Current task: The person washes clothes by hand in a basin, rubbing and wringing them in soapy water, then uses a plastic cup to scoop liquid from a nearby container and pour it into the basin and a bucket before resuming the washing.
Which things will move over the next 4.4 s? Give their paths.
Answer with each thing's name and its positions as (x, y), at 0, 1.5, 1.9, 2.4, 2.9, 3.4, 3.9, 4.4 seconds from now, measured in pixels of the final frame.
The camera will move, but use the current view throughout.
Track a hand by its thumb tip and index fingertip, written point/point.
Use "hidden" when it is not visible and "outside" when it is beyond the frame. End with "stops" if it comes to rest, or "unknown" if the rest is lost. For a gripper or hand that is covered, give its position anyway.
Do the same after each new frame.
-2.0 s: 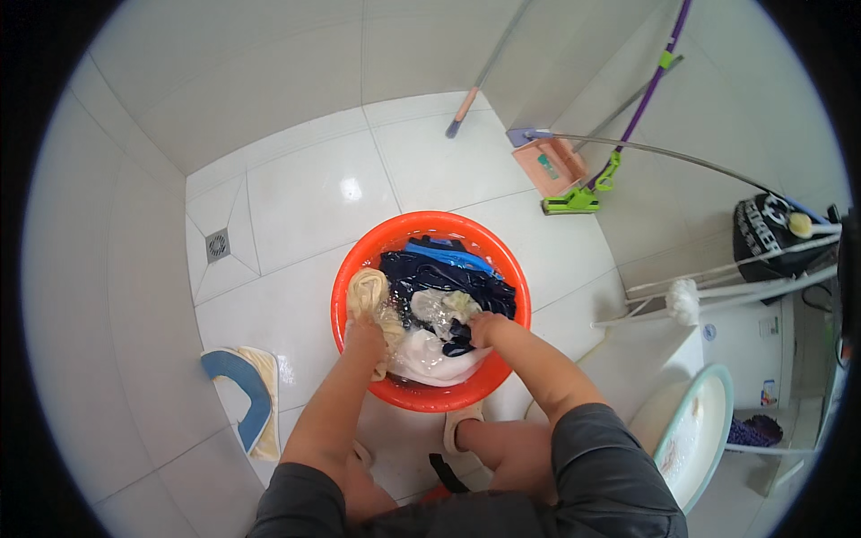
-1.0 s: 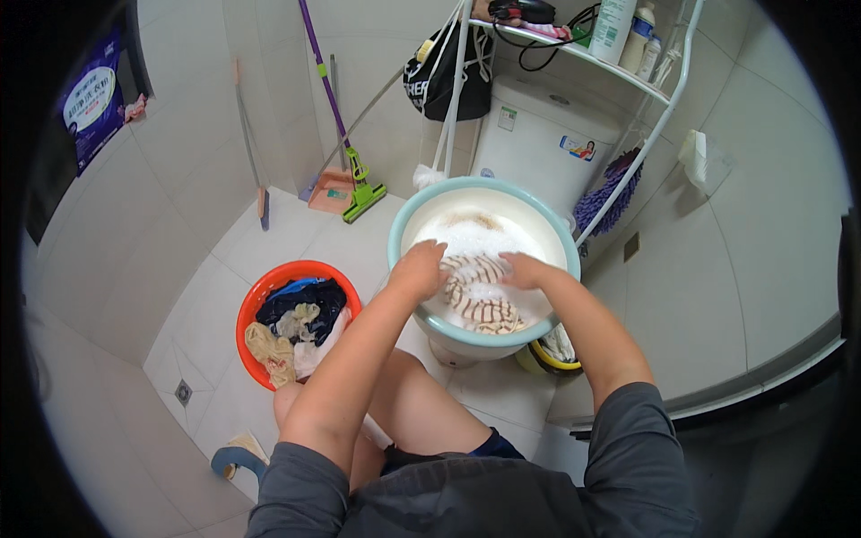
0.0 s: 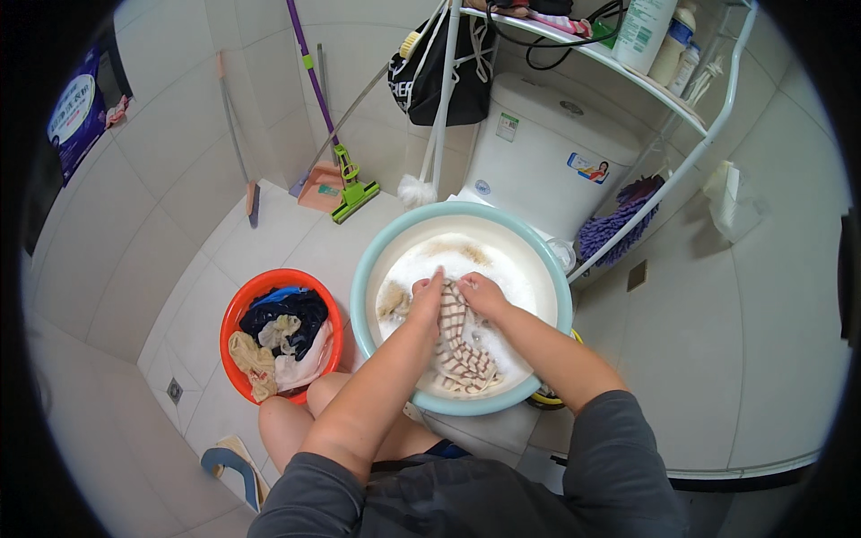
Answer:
cream garment with brown stripes: (459, 334) (469, 297) (456, 306) (447, 315) (465, 287) (453, 310) (451, 310) (448, 301)
left hand: (435, 271)/(440, 282) (439, 271)/(446, 280) (440, 266)/(458, 278) (424, 341)/(415, 311) (420, 250)/(430, 257) (441, 260)/(449, 265) (430, 280)/(422, 263) (416, 273)/(413, 275)
right hand: (457, 286)/(459, 287) (511, 261)/(505, 249) (452, 279)/(458, 260) (467, 325)/(463, 293) (488, 250)/(483, 237) (453, 260)/(457, 256) (474, 285)/(474, 262) (468, 282)/(469, 271)

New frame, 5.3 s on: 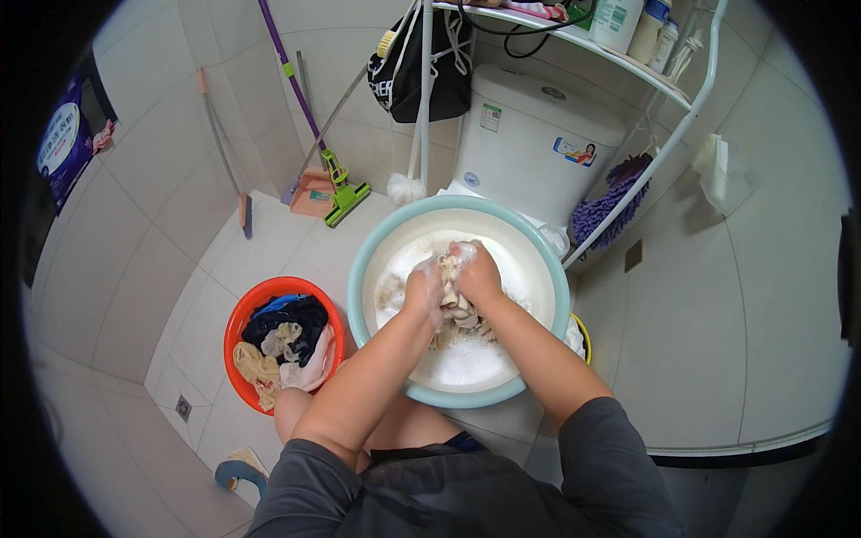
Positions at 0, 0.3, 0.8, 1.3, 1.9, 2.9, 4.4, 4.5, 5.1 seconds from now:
cream garment with brown stripes: (453, 293) (457, 301) (439, 303) (454, 300) (437, 299) (444, 295) (404, 279) (424, 277) (449, 294)
left hand: (437, 257)/(447, 260) (448, 263)/(460, 273) (411, 254)/(412, 260) (440, 251)/(453, 256) (405, 258)/(413, 260) (428, 249)/(434, 252) (390, 251)/(405, 249) (413, 250)/(430, 250) (431, 287)/(422, 250)
right hand: (448, 254)/(446, 258) (455, 256)/(458, 255) (450, 296)/(451, 281) (447, 260)/(450, 254) (446, 290)/(460, 272) (440, 242)/(438, 244) (416, 286)/(416, 263) (423, 287)/(430, 263) (465, 295)/(475, 272)

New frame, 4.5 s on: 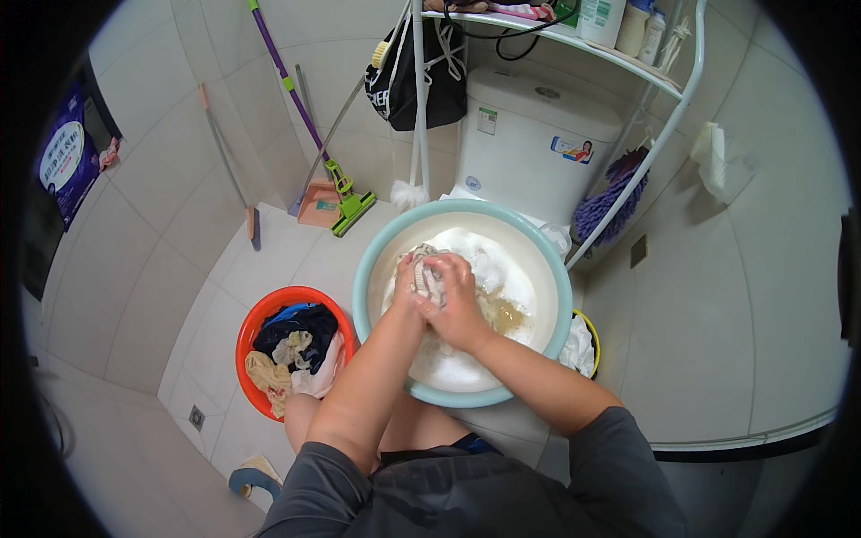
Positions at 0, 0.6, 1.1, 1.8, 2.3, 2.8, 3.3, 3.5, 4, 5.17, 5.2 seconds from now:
cream garment with brown stripes: (428, 278) (454, 295) (452, 286) (459, 301) (464, 280) (451, 283) (456, 292) (455, 298) (466, 289) (429, 294) (428, 295)
left hand: (417, 252)/(435, 251) (437, 288)/(427, 252) (424, 254)/(433, 264) (443, 299)/(433, 259) (422, 269)/(425, 277) (409, 256)/(424, 261) (441, 262)/(450, 265) (434, 272)/(429, 266) (471, 284)/(467, 246) (441, 254)/(448, 254) (442, 257)/(448, 256)
right hand: (427, 288)/(433, 263) (470, 295)/(480, 272) (466, 279)/(462, 264) (477, 315)/(481, 275) (515, 273)/(509, 247) (487, 273)/(486, 256) (454, 256)/(460, 247) (481, 260)/(489, 248) (493, 268)/(485, 259) (437, 261)/(438, 268) (439, 259)/(440, 266)

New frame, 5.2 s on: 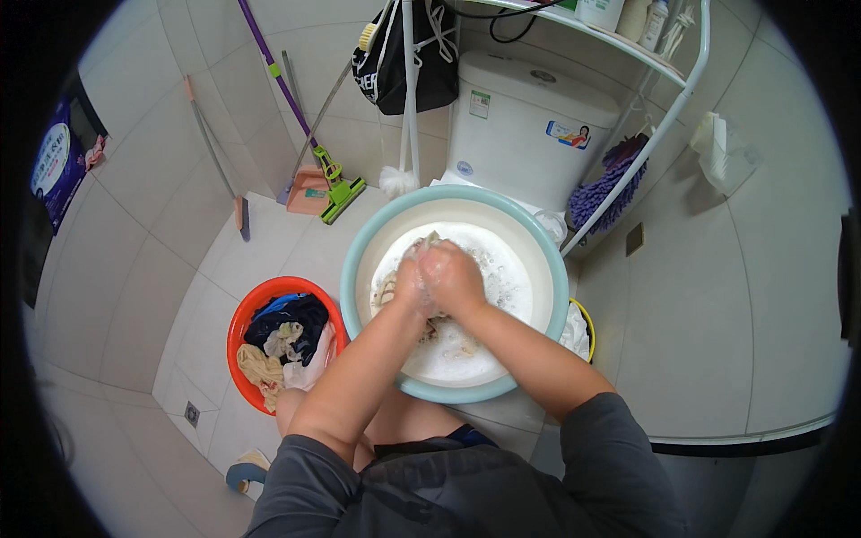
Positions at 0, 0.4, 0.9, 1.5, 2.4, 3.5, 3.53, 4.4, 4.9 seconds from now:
cream garment with brown stripes: (422, 285) (440, 293) (424, 282) (452, 287) (450, 291) (448, 265) (448, 267) (429, 276) (448, 291)
left hand: (436, 246)/(443, 245) (422, 257)/(429, 264) (417, 233)/(437, 238) (442, 240)/(449, 251) (434, 234)/(452, 243) (393, 215)/(418, 217) (397, 216)/(423, 218) (421, 230)/(437, 237) (442, 313)/(452, 265)
right hand: (433, 249)/(434, 255) (472, 280)/(478, 270) (428, 261)/(426, 256) (463, 249)/(474, 245) (447, 247)/(449, 254) (495, 236)/(489, 223) (487, 236)/(481, 223) (439, 259)/(441, 267) (475, 330)/(462, 284)

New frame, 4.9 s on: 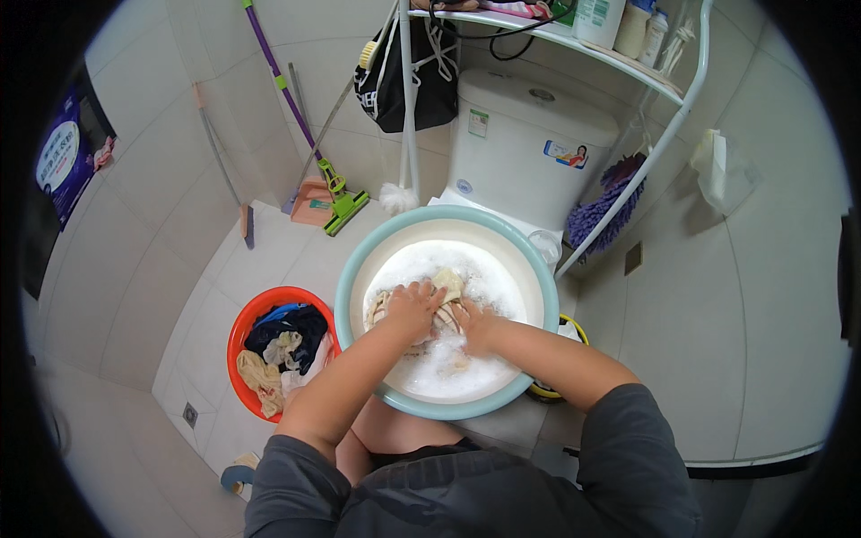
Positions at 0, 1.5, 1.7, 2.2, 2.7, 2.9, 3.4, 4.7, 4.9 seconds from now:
cream garment with brown stripes: (439, 309) (427, 322) (432, 312) (431, 300) (432, 291) (414, 272) (436, 284) (442, 286) (422, 290)
left hand: (432, 331)/(443, 285) (421, 261)/(436, 269) (436, 268)/(445, 276) (407, 250)/(422, 255) (414, 231)/(437, 240) (383, 187)/(417, 195) (364, 234)/(379, 239) (407, 248)/(421, 246) (408, 246)/(424, 247)
right hand: (465, 347)/(453, 303) (426, 274)/(433, 273) (447, 261)/(456, 243) (454, 250)/(452, 247) (449, 244)/(434, 246) (427, 303)/(423, 262) (481, 279)/(481, 246) (479, 269)/(481, 247) (424, 296)/(426, 278)

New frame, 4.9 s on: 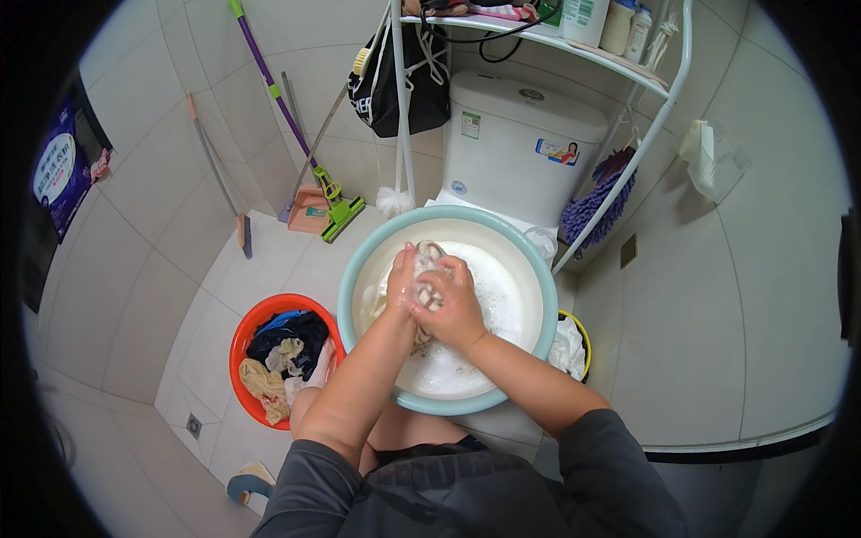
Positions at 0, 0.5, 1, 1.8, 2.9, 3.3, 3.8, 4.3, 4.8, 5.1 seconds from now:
cream garment with brown stripes: (425, 288) (444, 310) (461, 308) (435, 301) (438, 310) (424, 299) (442, 305) (446, 282) (447, 257) (421, 267)
left hand: (410, 245)/(426, 246) (440, 301)/(429, 271) (435, 330)/(429, 274) (403, 294)/(401, 283) (416, 270)/(406, 274) (402, 256)/(424, 265) (423, 266)/(427, 282) (425, 284)/(412, 253) (460, 288)/(425, 232) (426, 283)/(430, 254)
right hand: (428, 293)/(429, 275) (459, 285)/(465, 268) (484, 304)/(472, 281) (475, 312)/(468, 284) (465, 308)/(472, 283) (432, 294)/(429, 269) (456, 264)/(459, 259) (472, 268)/(461, 238) (456, 224)/(464, 204) (484, 271)/(484, 226)

